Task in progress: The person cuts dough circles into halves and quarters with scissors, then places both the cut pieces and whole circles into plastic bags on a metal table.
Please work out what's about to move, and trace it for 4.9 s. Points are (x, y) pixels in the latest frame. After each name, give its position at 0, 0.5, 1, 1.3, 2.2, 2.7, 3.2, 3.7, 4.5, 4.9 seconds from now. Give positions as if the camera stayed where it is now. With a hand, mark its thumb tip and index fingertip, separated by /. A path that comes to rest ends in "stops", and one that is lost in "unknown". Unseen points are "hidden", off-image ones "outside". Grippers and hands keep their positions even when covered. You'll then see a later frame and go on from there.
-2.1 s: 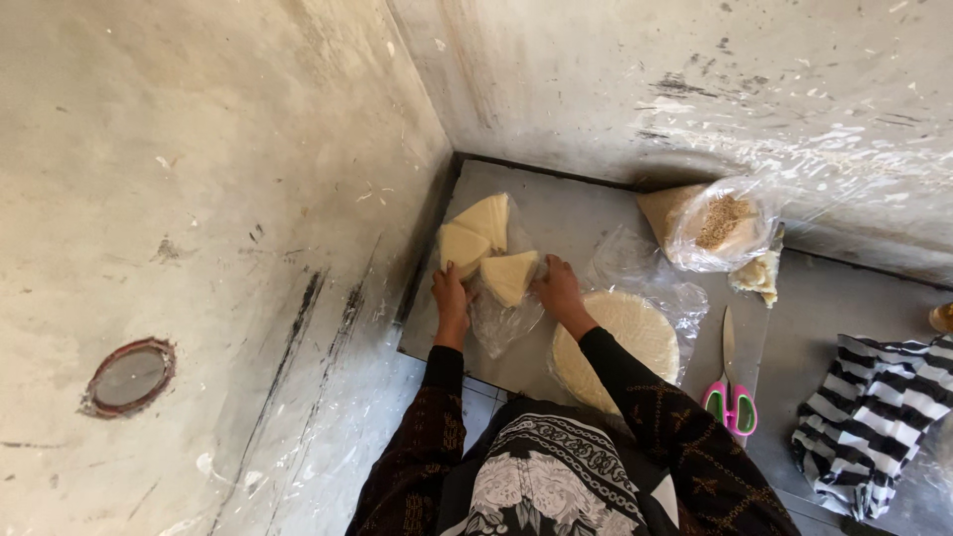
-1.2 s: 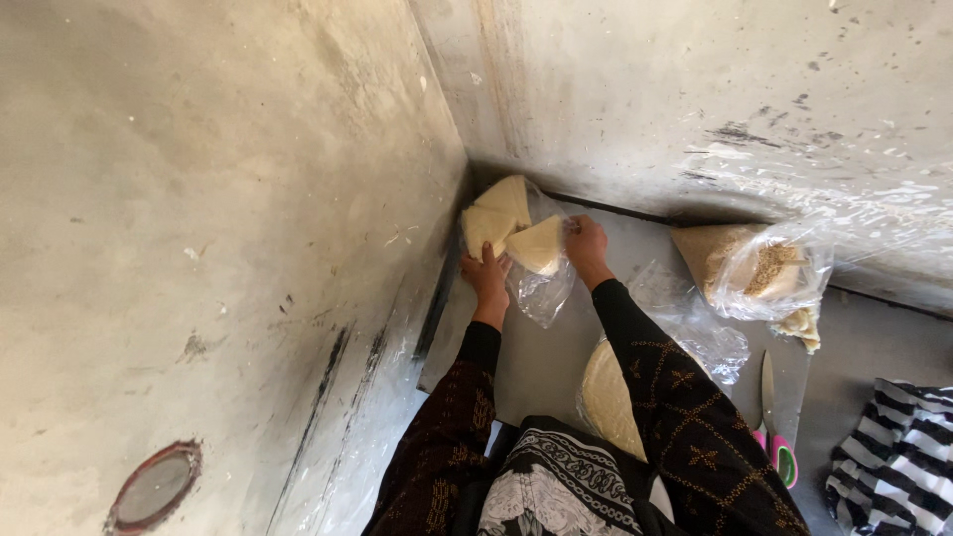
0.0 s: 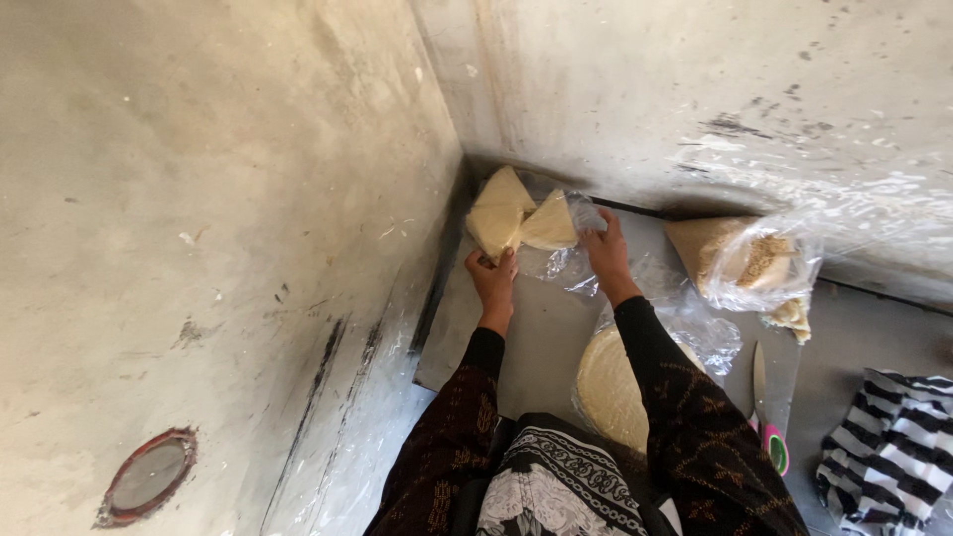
plastic bag of dough wedges: (520, 217) (517, 222) (511, 232) (501, 230) (493, 219) (495, 231) stops
round dough sheet: (616, 384) (616, 384) (616, 384) (616, 384) (616, 384) (616, 384) (650, 416) (642, 427) (612, 416) (612, 416)
clear plastic bag: (685, 325) (685, 325) (685, 325) (685, 325) (685, 325) (685, 325) (681, 370) (667, 375) (658, 357) (658, 357)
left hand: (512, 251)/(489, 250) (529, 282)/(504, 272) (482, 283)/(476, 265) (461, 247)/(458, 227) (488, 304)/(479, 292) (516, 364)/(506, 358) (626, 416)/(598, 390) (615, 409)/(594, 393) (467, 330)/(442, 323) (462, 306)/(442, 294)
right hand: (588, 232)/(599, 212) (585, 284)/(597, 266) (552, 248)/(569, 225) (521, 266)/(537, 249) (522, 308)/(537, 277) (722, 424)/(735, 410) (699, 436)/(728, 421) (701, 439)/(717, 427) (603, 366)/(595, 358) (528, 296)/(537, 293)

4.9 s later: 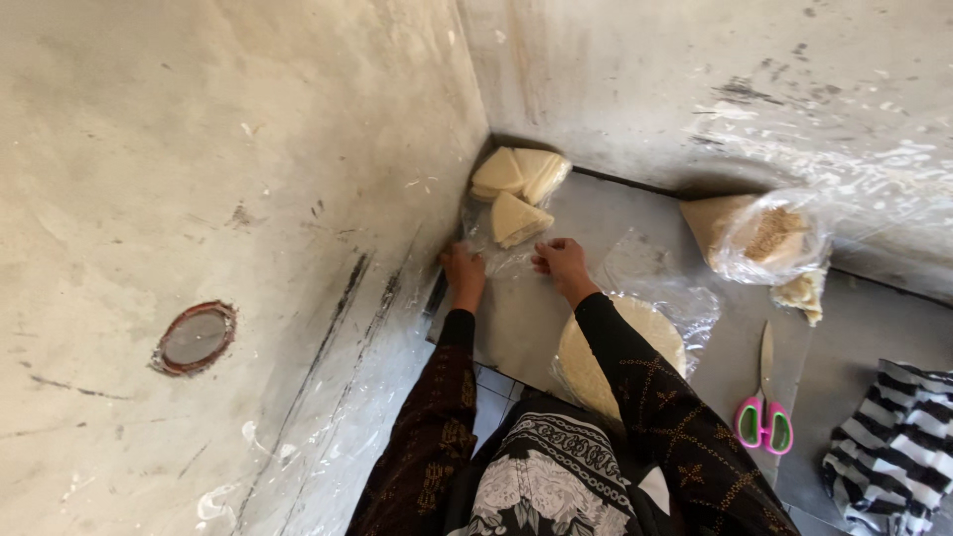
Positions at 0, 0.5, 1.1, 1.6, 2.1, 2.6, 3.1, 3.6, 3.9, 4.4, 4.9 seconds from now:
plastic bag of dough wedges: (518, 191) (518, 193) (519, 196) (522, 207) (530, 224) (531, 242) (535, 245) (534, 237) (534, 238) (526, 232) (532, 229)
left hand: (478, 250)/(460, 238) (493, 248)/(493, 249) (493, 220)/(497, 221) (495, 234)/(498, 226) (495, 263)/(506, 259) (470, 280)/(479, 276) (477, 256)/(488, 266) (500, 252)/(486, 255) (483, 259)/(466, 251) (540, 290)/(530, 254) (523, 279)/(528, 266)
right hand: (540, 240)/(549, 241) (543, 230)/(538, 237) (558, 189)/(555, 196) (551, 215)/(551, 222) (570, 236)/(571, 238) (561, 288)/(566, 292) (578, 258)/(576, 279) (562, 259)/(562, 259) (578, 276)/(583, 269) (549, 216)/(557, 196) (544, 251)/(569, 234)

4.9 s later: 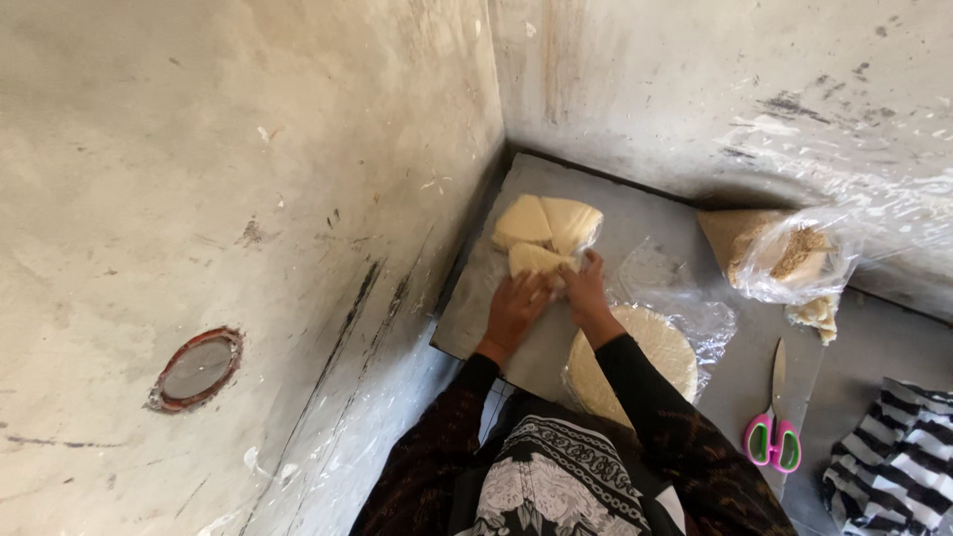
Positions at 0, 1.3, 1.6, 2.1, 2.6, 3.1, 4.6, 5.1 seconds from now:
plastic bag of dough wedges: (545, 238) (530, 188) (532, 195) stops
round dough sheet: (631, 366) (631, 366) (631, 366) (652, 379) (672, 398) (635, 378) (643, 364) (662, 363)
clear plastic bag: (670, 304) (670, 304) (670, 304) (684, 344) (722, 390) (692, 375) (698, 386) (722, 390)
left hand: (542, 296)/(548, 284) (508, 226)/(483, 215) (541, 288)/(521, 275) (601, 357)/(590, 354) (622, 401)/(606, 398) (589, 344)/(571, 335) (727, 402)/(711, 411) (756, 434)/(734, 436)
right hand: (562, 265)/(586, 248) (648, 287)/(645, 277) (742, 330)/(760, 318) (744, 342)/(750, 340) (802, 420)/(810, 421) (786, 424)/(772, 412) (713, 380)/(706, 350) (702, 391)/(728, 358)

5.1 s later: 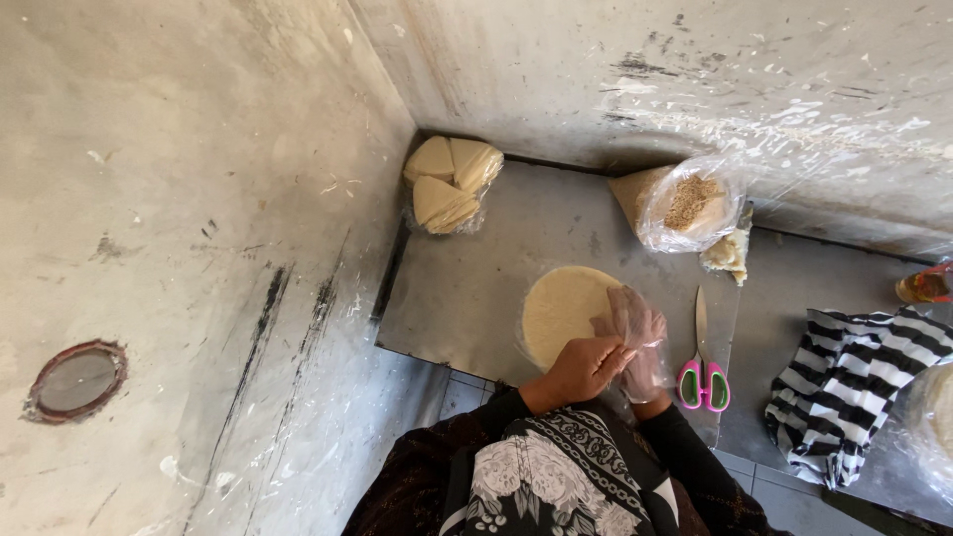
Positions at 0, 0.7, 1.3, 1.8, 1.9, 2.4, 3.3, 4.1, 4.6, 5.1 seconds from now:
round dough sheet: (569, 313) (551, 323) (539, 358) (530, 355) (535, 354) (552, 254) (563, 295) (633, 332) (623, 314) (597, 317)
clear plastic bag: (619, 326) (623, 342) (583, 331) (586, 332) (589, 327) (596, 285) (557, 292) (487, 281) (466, 298) (480, 310)
left hand: (627, 354)/(616, 361) (609, 338)/(606, 342) (578, 292)/(564, 294) (586, 280)/(572, 280) (585, 277)/(571, 272) (573, 267)/(564, 267) (597, 342)/(584, 328) (450, 321)/(454, 312) (414, 330)/(416, 320) (434, 343)/(432, 345)
right hand: (599, 329)/(613, 294) (607, 347)/(613, 315) (573, 343)/(575, 333) (563, 338)/(560, 331) (570, 331)/(563, 315) (576, 287)/(577, 280) (594, 286)/(588, 273) (669, 313)/(664, 289) (672, 305)/(668, 292) (636, 314)/(650, 296)

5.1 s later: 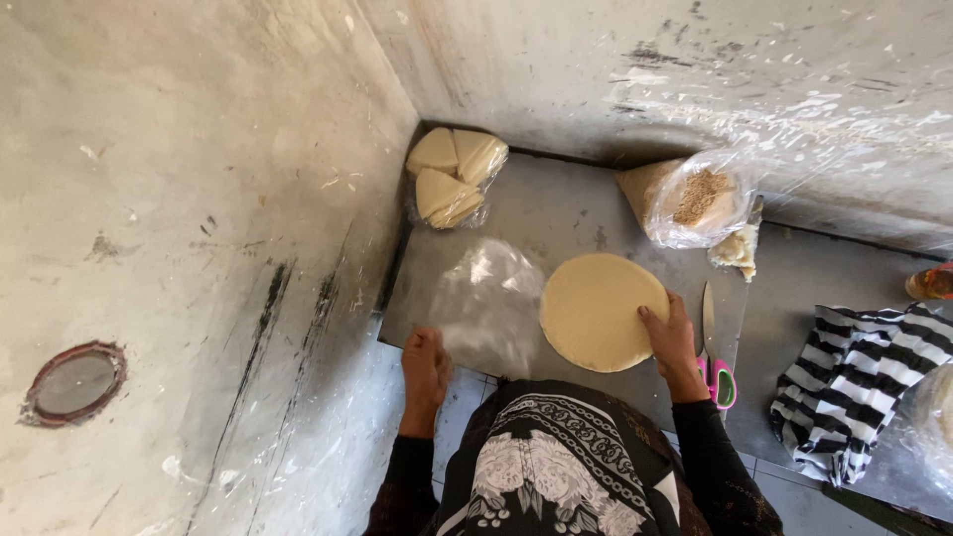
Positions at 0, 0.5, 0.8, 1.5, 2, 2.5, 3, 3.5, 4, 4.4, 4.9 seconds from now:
clear plastic bag: (485, 304) (463, 361) (384, 398) (546, 377) (564, 386) (567, 376) (561, 352) (601, 378) (848, 385) (935, 446) (889, 398)
black and white striped cloth: (846, 386) (846, 386) (846, 386) (846, 386) (846, 386) (846, 386) (846, 386) (846, 386) (846, 386) (863, 386) (800, 340)
left hand: (439, 337)/(437, 339) (435, 401)/(432, 396) (368, 433)/(368, 426) (512, 371)/(517, 346) (542, 318)/(556, 326) (535, 392)/(519, 382) (549, 363)/(533, 319) (560, 368)/(579, 350) (560, 358)/(568, 346) (560, 363)/(567, 352) (555, 360)/(561, 346)
right hand: (643, 308)/(658, 290) (637, 310)/(663, 286) (640, 312)/(668, 288) (584, 352)/(559, 341) (586, 371)/(545, 374) (595, 381)/(596, 368) (566, 380)/(561, 359) (600, 379)/(591, 351) (873, 412)/(865, 413) (914, 432)/(903, 433) (864, 401)/(893, 434)

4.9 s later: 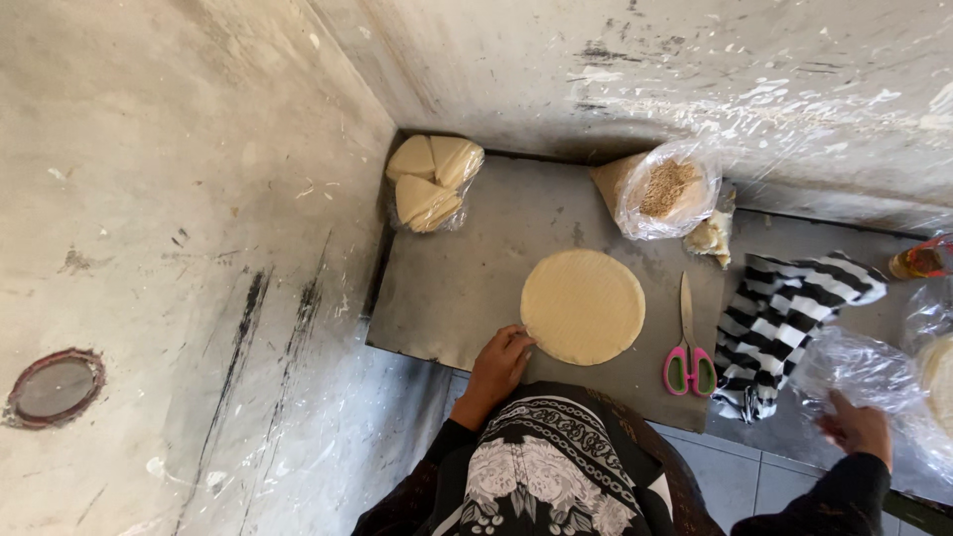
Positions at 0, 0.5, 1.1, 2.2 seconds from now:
clear plastic bag: (861, 378) (880, 375) stops
black and white striped cloth: (780, 325) (780, 298) (827, 323) (787, 327)
left hand: (528, 354)/(532, 340) (530, 346)/(534, 331) (538, 320)/(519, 307) (547, 302)/(553, 288)
right hand: (844, 383)/(875, 415) (734, 347)/(741, 330) (789, 350)/(789, 349) (562, 322)/(565, 293)

